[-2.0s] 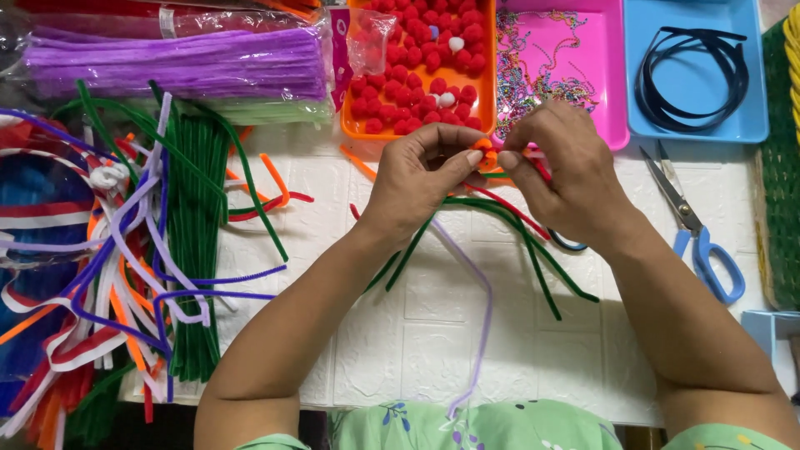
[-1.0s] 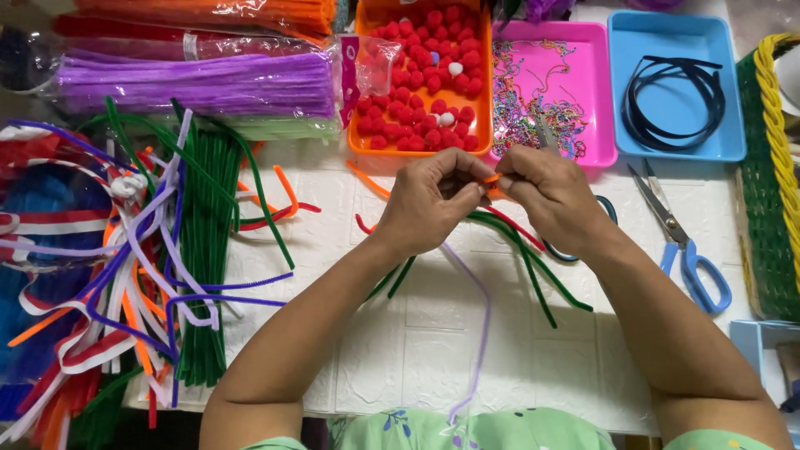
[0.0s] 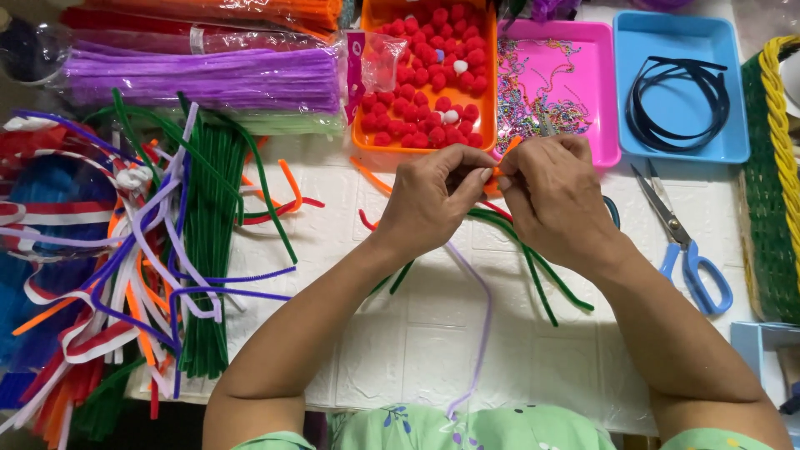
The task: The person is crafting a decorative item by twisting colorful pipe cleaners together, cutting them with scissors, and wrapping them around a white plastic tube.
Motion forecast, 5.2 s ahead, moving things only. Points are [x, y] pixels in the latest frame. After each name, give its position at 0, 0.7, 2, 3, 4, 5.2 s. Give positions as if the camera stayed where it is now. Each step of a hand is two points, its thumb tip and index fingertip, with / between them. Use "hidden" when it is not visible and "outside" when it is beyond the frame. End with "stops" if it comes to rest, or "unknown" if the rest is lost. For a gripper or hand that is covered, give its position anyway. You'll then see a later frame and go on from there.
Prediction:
orange and red pipe cleaner flower: [494, 179] [495, 163] [514, 137] [502, 126] [496, 129] [487, 146]
left hand: [484, 170]/[493, 164] [489, 167]/[496, 145] [518, 146]/[516, 126] [500, 133]/[501, 119] [493, 121]/[493, 123] [485, 128]/[487, 127]
right hand: [501, 177]/[507, 175] [504, 168]/[509, 163] [534, 138]/[534, 134] [515, 129]/[518, 127] [513, 131]/[508, 127] [494, 144]/[494, 143]

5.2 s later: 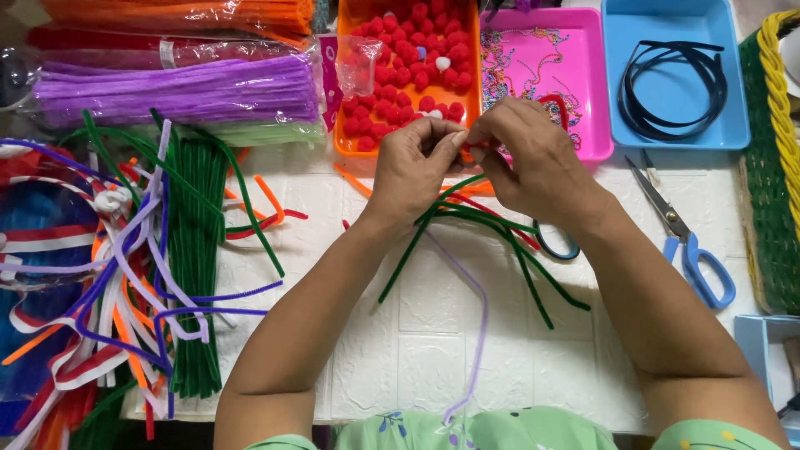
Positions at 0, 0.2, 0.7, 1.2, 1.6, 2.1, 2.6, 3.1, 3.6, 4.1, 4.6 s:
orange and red pipe cleaner flower: [469, 148] [468, 134] [472, 134] [477, 128] [473, 131] [471, 135] [468, 124] [479, 132] [484, 138] [486, 155] [495, 151]
left hand: [466, 129]/[469, 127] [459, 126]/[462, 130] [466, 123]/[471, 122] [482, 136]/[480, 112] [480, 136]/[477, 110] [478, 143]/[479, 115] [461, 127]/[472, 115] [466, 136]/[477, 116] [478, 144]/[495, 119] [483, 154]/[501, 141] [488, 158]/[508, 132]
right hand: [477, 145]/[476, 145] [490, 130]/[489, 117] [483, 131]/[485, 126] [495, 127]/[494, 126] [490, 132]/[487, 131] [489, 135]/[483, 143] [510, 110]/[507, 107] [499, 134]/[500, 141] [505, 133]/[521, 152] [496, 156]/[476, 160] [519, 146]/[545, 161]

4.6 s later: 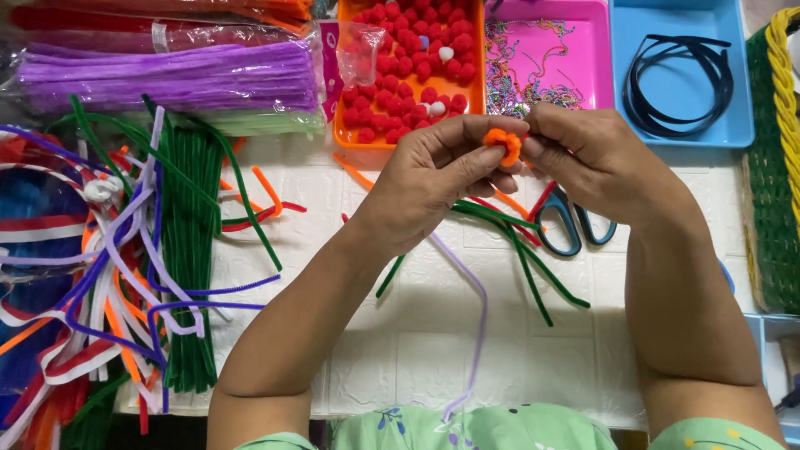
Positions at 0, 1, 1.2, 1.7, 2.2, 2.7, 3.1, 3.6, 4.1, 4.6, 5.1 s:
orange and red pipe cleaner flower: [502, 146] [484, 133] [486, 133] [483, 129] [482, 132] [519, 131] [502, 176] [512, 184] [532, 168] [510, 143] [519, 158]
left hand: [497, 154]/[518, 127] [483, 142]/[505, 119] [484, 142]/[498, 119] [478, 137]/[489, 116] [478, 133]/[491, 117] [510, 159]/[524, 102] [513, 199]/[528, 144] [511, 195]/[531, 179] [513, 159]/[536, 139] [500, 147]/[509, 122] [516, 158]/[525, 131]
right hand: [526, 141]/[553, 158] [510, 158]/[516, 118] [525, 137]/[506, 112] [513, 131]/[511, 128] [510, 131]/[512, 124] [544, 121]/[527, 132] [519, 156]/[495, 159] [519, 152]/[515, 170] [532, 141]/[520, 161] [531, 131]/[503, 135] [520, 153]/[504, 164]

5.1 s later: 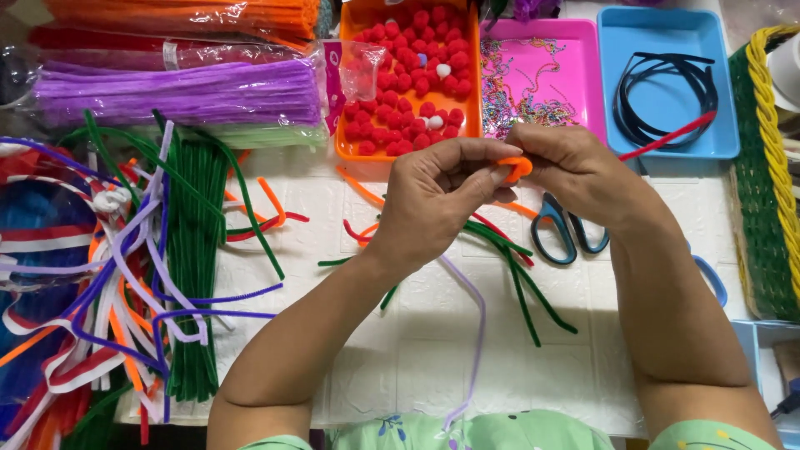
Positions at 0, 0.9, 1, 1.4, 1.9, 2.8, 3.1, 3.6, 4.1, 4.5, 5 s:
orange and red pipe cleaner flower: [514, 169] [526, 197] [526, 195] [505, 178] [533, 174] [517, 184] [509, 174] [513, 183] [506, 167] [503, 160] [505, 158]
left hand: [511, 169]/[519, 143] [520, 202]/[531, 181] [521, 203]/[532, 178] [531, 190]/[519, 166] [523, 189]/[527, 136] [513, 187]/[524, 169] [507, 174]/[515, 164] [505, 182]/[513, 171] [494, 170]/[511, 152] [490, 165]/[511, 146] [491, 160]/[506, 146]
right hand: [515, 164]/[500, 175] [525, 198]/[493, 197] [527, 195]/[492, 191] [516, 178]/[480, 163] [533, 175]/[504, 173] [541, 177]/[536, 175] [531, 165]/[520, 166] [531, 172]/[526, 179] [540, 161]/[532, 147] [532, 164]/[516, 147] [540, 156]/[538, 160]

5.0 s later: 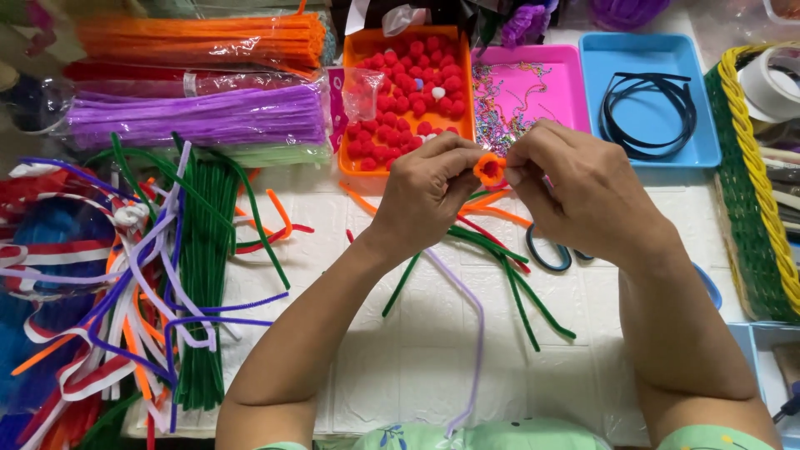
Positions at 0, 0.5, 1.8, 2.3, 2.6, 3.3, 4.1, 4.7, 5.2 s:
orange and red pipe cleaner flower: [490, 169] [488, 181] [489, 173] [493, 144] [494, 149] [480, 141] [453, 118] [434, 108] [413, 102]
light blue handled scissors: [708, 285] [708, 285] [708, 285] [708, 285] [708, 285] [708, 285] [708, 285] [647, 236] [680, 239]
left hand: [478, 171]/[491, 158] [477, 175]/[480, 178] [483, 174]/[479, 180] [500, 152]/[489, 154] [505, 162]/[489, 164] [488, 165]/[498, 155] [464, 142]/[470, 128] [449, 129]/[453, 117] [431, 120]/[432, 104]
right hand: [521, 165]/[520, 169] [511, 168]/[512, 175] [498, 167]/[499, 168] [519, 133]/[516, 145] [515, 147]/[494, 144] [505, 174]/[482, 174] [643, 219]/[673, 239] [655, 283]/[683, 267] [692, 284]/[738, 271]

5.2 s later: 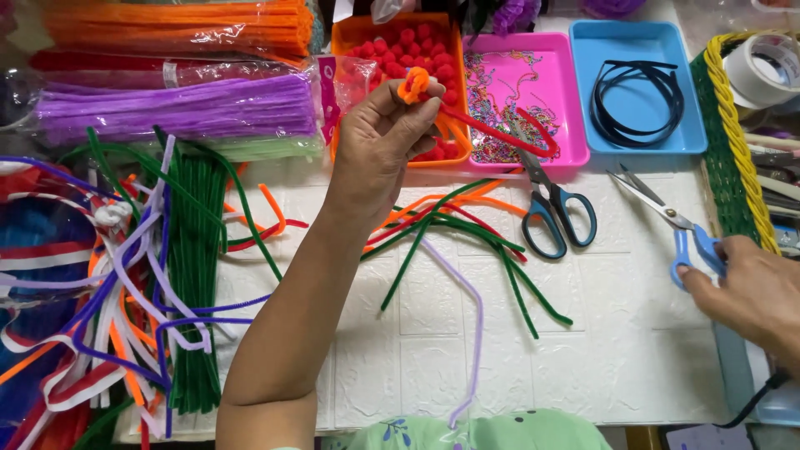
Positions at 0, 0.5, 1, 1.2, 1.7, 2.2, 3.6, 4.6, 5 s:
orange and red pipe cleaner flower: [414, 86] [390, 77] [432, 93] [441, 101] [416, 88] [435, 103] [440, 120] [481, 157] [481, 159]
light blue handled scissors: [680, 221] [613, 257] [519, 192] [515, 178] [476, 164] [485, 167] [477, 180] [444, 216] [437, 226]
left hand: [433, 106]/[433, 88] [412, 92]/[412, 76] [451, 113]/[449, 94] [459, 117]/[460, 100] [437, 102]/[439, 90] [455, 116]/[457, 107] [461, 132]/[460, 124] [476, 169]/[473, 155] [472, 167]/[474, 158]
right hand: [681, 266]/[725, 252] [621, 289]/[602, 271] [538, 245]/[517, 221] [529, 238]/[509, 207] [488, 227]/[472, 185] [484, 236]/[477, 195] [467, 238]/[471, 226] [462, 256]/[474, 236] [472, 233]/[476, 222]

